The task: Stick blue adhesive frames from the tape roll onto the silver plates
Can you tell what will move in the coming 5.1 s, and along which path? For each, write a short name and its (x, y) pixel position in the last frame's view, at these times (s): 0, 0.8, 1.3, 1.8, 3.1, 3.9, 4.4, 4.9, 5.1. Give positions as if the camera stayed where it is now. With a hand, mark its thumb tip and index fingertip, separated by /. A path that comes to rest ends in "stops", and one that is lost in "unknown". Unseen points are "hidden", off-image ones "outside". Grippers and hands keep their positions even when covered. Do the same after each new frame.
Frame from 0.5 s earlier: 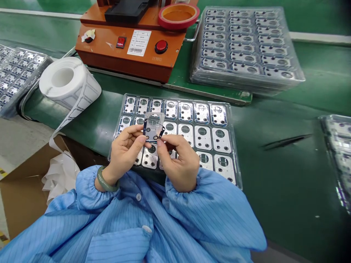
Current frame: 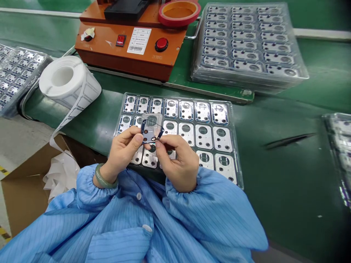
silver plate with blue frame: (151, 128) (151, 128) (148, 131) (142, 135) (136, 141) (137, 141) (139, 142) (141, 145) (145, 148)
left hand: (141, 137)/(145, 134) (140, 134)/(142, 139) (139, 134)/(141, 141) (132, 132)/(139, 130) (124, 132)/(133, 141) (126, 131)/(132, 141) (126, 130)/(132, 143) (129, 134)/(135, 145) (135, 137)/(139, 149)
right hand: (159, 142)/(156, 142) (158, 143)/(155, 142) (156, 145)/(153, 143) (152, 147)/(149, 146) (147, 151)/(143, 153) (149, 154)/(146, 147) (148, 150)/(147, 147) (146, 154)/(149, 159) (153, 149)/(152, 158)

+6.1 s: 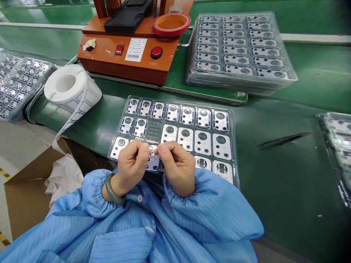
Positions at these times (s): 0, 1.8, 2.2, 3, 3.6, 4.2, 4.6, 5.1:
silver plate with blue frame: (152, 157) hidden (147, 157) (144, 159) (146, 160) (147, 161) (147, 162) (146, 165)
black tweezers: (285, 139) hidden (234, 130) (209, 138) (200, 138) (197, 134) (197, 135) (197, 143)

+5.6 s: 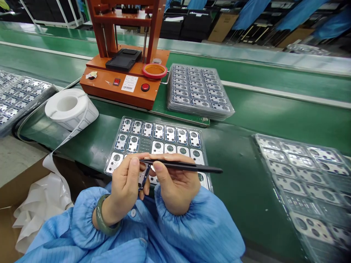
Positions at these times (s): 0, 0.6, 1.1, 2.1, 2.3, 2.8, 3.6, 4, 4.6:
silver plate with blue frame: (143, 175) (143, 182) (141, 178) (141, 174) (140, 174) (145, 176) (145, 146) (145, 146) (148, 150)
black tweezers: (181, 166) (187, 192) (188, 174) (233, 165) (260, 162) (248, 167) stops
left hand: (136, 157)/(149, 157) (137, 163)/(145, 176) (131, 160)/(148, 165) (139, 156)/(142, 167) (138, 155)/(140, 166) (142, 156)/(149, 160) (141, 160)/(142, 152) (147, 156)/(147, 149) (150, 153)/(149, 152)
right hand: (154, 163)/(167, 158) (154, 178)/(175, 174) (165, 170)/(178, 165) (219, 157)/(209, 156) (245, 156)/(241, 155) (156, 160)/(154, 167) (154, 137)/(154, 144) (159, 142)/(156, 145) (163, 146)/(160, 148)

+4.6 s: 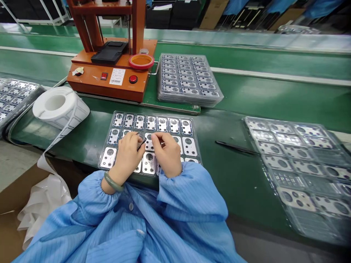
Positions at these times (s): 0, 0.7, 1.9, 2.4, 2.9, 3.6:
silver plate with blue frame: (139, 141) (140, 164) (143, 165) (141, 166) (144, 164) (149, 162)
left hand: (143, 145)/(142, 143) (135, 156)/(143, 154) (137, 170)/(144, 164) (135, 161)/(141, 160) (138, 159)/(142, 153) (141, 156)/(143, 156)
right hand: (154, 136)/(151, 139) (156, 140)/(153, 144) (155, 141)/(152, 146) (160, 143)/(152, 146) (155, 155)/(153, 159) (152, 155)/(154, 161)

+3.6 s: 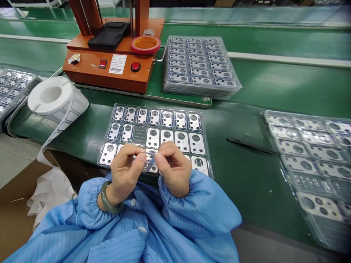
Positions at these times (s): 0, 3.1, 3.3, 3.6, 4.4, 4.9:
silver plate with blue frame: (150, 161) (140, 134) stops
left hand: (142, 155)/(144, 155) (86, 156)/(85, 147) (74, 159)/(72, 151) unknown

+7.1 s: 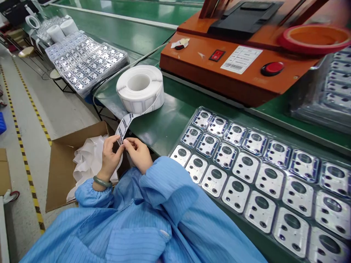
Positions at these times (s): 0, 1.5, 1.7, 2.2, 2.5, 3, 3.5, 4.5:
white tape roll: (140, 89) (140, 89) (140, 89) (139, 89) (140, 89) (140, 89) (140, 90) (158, 90)
blue adhesive frame: hidden hidden hidden hidden hidden hidden (120, 145) (182, 153)
left hand: (123, 145)/(120, 138) (120, 145)/(122, 143) (119, 145)/(121, 142) (117, 142)/(121, 140) (113, 141)/(118, 139) (123, 146)/(127, 141) (115, 141)/(117, 140) (180, 162)/(186, 157)
right hand: (124, 141)/(124, 141) (124, 142)/(121, 146) (124, 142)/(120, 146) (124, 143)/(122, 151) (130, 154)/(129, 152) (129, 142)/(126, 143) (128, 144)/(125, 146) (211, 181)/(198, 171)

